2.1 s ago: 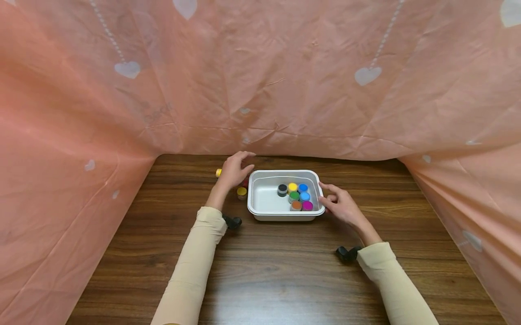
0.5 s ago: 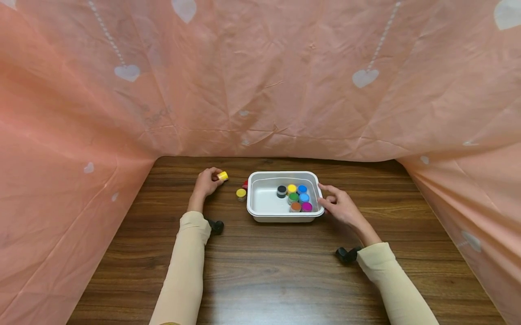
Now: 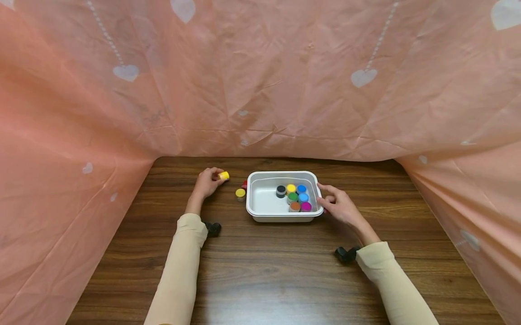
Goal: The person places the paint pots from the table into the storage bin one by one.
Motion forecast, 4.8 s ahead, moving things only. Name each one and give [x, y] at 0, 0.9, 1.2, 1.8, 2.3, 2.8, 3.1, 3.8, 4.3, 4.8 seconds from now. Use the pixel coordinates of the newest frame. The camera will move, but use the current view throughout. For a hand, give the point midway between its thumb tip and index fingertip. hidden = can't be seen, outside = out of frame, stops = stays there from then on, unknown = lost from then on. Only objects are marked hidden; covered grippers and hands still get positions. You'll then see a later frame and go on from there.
bright yellow-lidded paint pot: [225, 176] [233, 167] [240, 167] [253, 169] [261, 172] [267, 178] [270, 181] [278, 186] [280, 190] [281, 193]
left hand: [228, 176] [238, 167] [244, 166] [258, 169] [265, 173] [271, 179] [275, 181] [283, 185] [286, 188] [289, 192]

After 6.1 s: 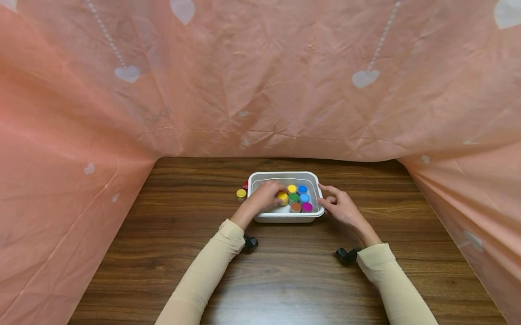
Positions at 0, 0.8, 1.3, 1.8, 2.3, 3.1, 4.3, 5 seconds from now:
left hand: [292, 197] [292, 199] [292, 199] [291, 199] [290, 191] [252, 178] [254, 181] [254, 183]

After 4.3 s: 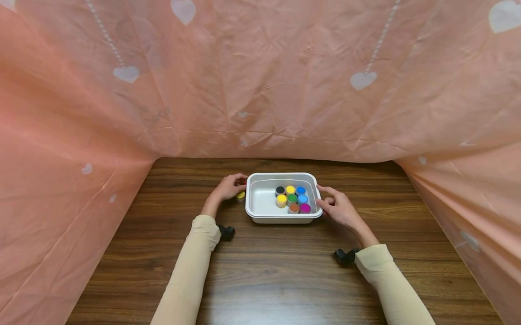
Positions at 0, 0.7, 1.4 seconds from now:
white rectangular storage bin: [283, 197] [290, 199] [295, 200]
right hand: [321, 194] [327, 195] [333, 197]

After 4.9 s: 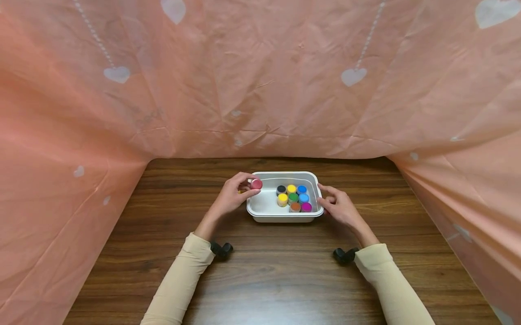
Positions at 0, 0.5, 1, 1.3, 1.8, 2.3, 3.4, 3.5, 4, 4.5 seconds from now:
red-lidded paint pot: [256, 184] [263, 187] [270, 192] [275, 194] [279, 198] [282, 203] [285, 207] stops
left hand: [264, 186] [271, 189] [279, 194] [283, 196] [287, 199] [290, 205] [292, 208] [291, 209] [292, 208] [290, 198]

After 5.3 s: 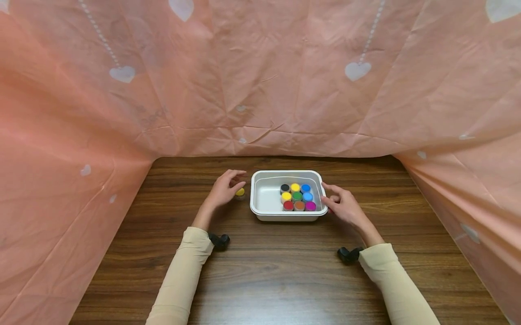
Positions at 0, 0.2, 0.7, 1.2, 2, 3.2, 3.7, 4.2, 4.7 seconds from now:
mustard-lidded paint pot: [240, 193] [240, 193] [240, 193] [239, 191] [240, 181] [249, 183] [258, 181] [268, 180] [272, 181]
left hand: [251, 178] [248, 184] [249, 190] [249, 191] [247, 178] [259, 183] [269, 180] [276, 181] [280, 181]

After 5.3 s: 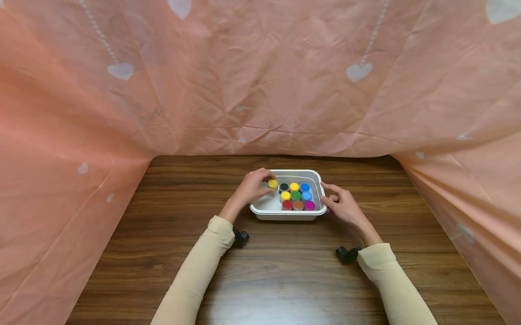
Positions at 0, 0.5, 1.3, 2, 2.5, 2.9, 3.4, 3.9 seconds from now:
left hand: [280, 186] [282, 188] [281, 188] [279, 188] [278, 187] [281, 187] [271, 183] [259, 190]

